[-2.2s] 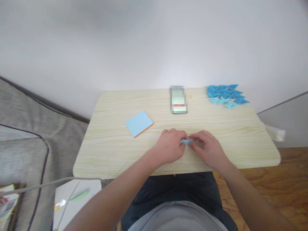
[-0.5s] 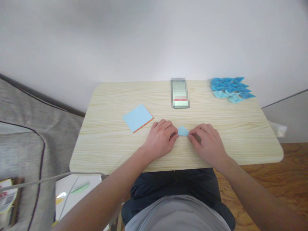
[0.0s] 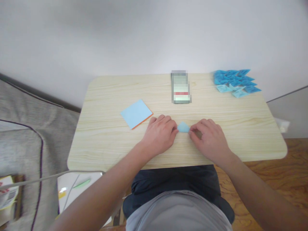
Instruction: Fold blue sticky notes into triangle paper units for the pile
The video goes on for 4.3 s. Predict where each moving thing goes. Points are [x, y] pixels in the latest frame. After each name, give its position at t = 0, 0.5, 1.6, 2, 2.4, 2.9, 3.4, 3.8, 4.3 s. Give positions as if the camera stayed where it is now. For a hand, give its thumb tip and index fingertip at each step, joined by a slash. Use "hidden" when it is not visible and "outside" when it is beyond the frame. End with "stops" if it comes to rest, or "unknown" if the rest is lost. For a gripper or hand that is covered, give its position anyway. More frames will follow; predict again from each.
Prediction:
left hand: [177, 131]/[174, 131] [176, 130]/[174, 131] [180, 129]/[177, 130] [180, 129]/[176, 130] [179, 129]/[176, 130] [177, 130]/[177, 127] [171, 132]/[175, 132] [174, 138]/[177, 136] [176, 128]/[183, 126]
right hand: [192, 132]/[192, 133] [187, 131]/[188, 131] [186, 130]/[190, 132] [186, 129]/[190, 132] [189, 130]/[192, 131] [193, 130]/[195, 131] [191, 135]/[183, 131] [178, 153]/[182, 132] [176, 154]/[180, 135]

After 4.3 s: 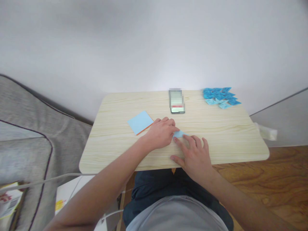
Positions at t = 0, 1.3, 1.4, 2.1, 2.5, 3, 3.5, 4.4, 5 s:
light blue folded sticky note: [179, 134] [180, 133] [180, 133] [178, 133] [179, 133] [177, 116] [173, 114] [176, 117] [176, 117]
left hand: [173, 133]/[179, 132] [175, 137]/[180, 130] [175, 137]/[179, 130] [175, 137]/[179, 130] [174, 136]/[179, 130] [177, 115]/[174, 114] [172, 111]/[170, 113] [176, 115]/[173, 115] [174, 115]/[172, 114]
right hand: [173, 155]/[176, 139] [176, 153]/[180, 137] [176, 153]/[180, 137] [176, 151]/[179, 135] [186, 142]/[187, 129] [182, 118]/[181, 110] [177, 114]/[175, 105] [180, 117]/[177, 112] [180, 115]/[177, 109]

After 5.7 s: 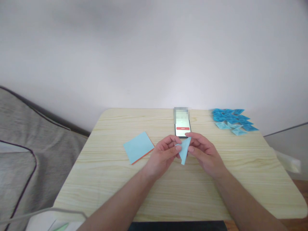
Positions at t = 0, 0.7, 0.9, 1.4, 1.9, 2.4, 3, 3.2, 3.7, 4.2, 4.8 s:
light blue folded sticky note: [184, 149] [184, 151] [185, 151] [185, 151] [189, 154] [189, 155] [184, 153] [183, 152] [186, 155] [184, 154] [185, 143]
left hand: [182, 147]/[181, 144] [181, 148]/[180, 145] [182, 149]/[180, 147] [179, 144]/[181, 141] [185, 150]/[185, 146] [183, 151]/[184, 149] [180, 146]/[179, 147] [180, 145]/[178, 149] [180, 147]/[179, 150] [177, 145]/[177, 149] [186, 153]/[181, 138]
right hand: [189, 149]/[187, 136] [189, 152]/[187, 137] [189, 152]/[186, 137] [188, 147]/[187, 142] [186, 150]/[184, 144] [186, 152]/[182, 148] [184, 149]/[183, 150] [185, 149]/[183, 148] [185, 150]/[185, 151] [185, 150]/[183, 149] [186, 144]/[187, 143]

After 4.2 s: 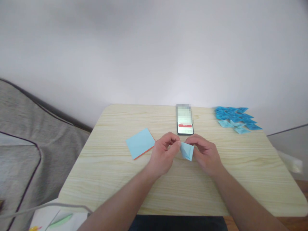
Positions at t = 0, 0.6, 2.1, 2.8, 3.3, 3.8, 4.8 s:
light blue folded sticky note: [187, 151] [187, 140] [185, 142] [183, 139] [185, 139] [186, 138] [186, 150]
left hand: [180, 141]/[179, 146] [188, 149]/[183, 134] [183, 145]/[182, 139] [181, 142]/[177, 136] [184, 147]/[186, 145] [184, 147]/[185, 146] [180, 149]/[185, 146]
right hand: [187, 146]/[185, 146] [189, 140]/[189, 140] [188, 144]/[188, 134] [187, 146]/[184, 147] [187, 145]/[188, 150] [186, 146]/[186, 148] [190, 143]/[187, 142]

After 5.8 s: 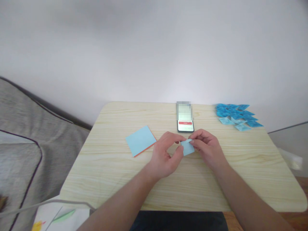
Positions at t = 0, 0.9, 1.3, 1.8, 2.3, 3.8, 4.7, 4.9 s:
light blue folded sticky note: [187, 147] [186, 142] [187, 142] [187, 145] [188, 141] [185, 139] [193, 150] [194, 151]
left hand: [183, 148]/[188, 141] [184, 143]/[181, 141] [184, 142]/[182, 141] [184, 141]/[180, 145] [187, 142]/[184, 144] [182, 139]/[181, 136] [189, 153]/[192, 150] [189, 154]/[192, 149]
right hand: [190, 141]/[192, 139] [189, 141]/[191, 139] [190, 140]/[191, 138] [190, 141]/[191, 139] [192, 139]/[193, 139] [186, 144]/[189, 146] [201, 156]/[199, 150] [200, 155]/[198, 150]

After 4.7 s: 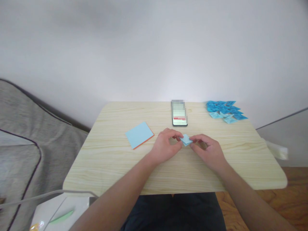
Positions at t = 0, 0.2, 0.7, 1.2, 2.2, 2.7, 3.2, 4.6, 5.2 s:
light blue folded sticky note: [186, 140] [186, 140] [181, 149] [181, 149] [181, 148] [181, 148] [181, 148] [179, 150] [178, 147]
left hand: [182, 142]/[184, 139] [182, 143]/[184, 138] [178, 152]/[180, 151] [178, 150]/[176, 151] [178, 144]/[175, 145] [177, 144]/[174, 145] [176, 146]/[178, 142] [176, 153]/[178, 154] [175, 149]/[173, 150]
right hand: [193, 144]/[191, 140] [192, 144]/[191, 139] [188, 151]/[184, 149] [187, 149]/[186, 149] [184, 145]/[188, 148] [185, 145]/[187, 145] [187, 145]/[182, 141] [186, 152]/[181, 152] [184, 148]/[185, 150]

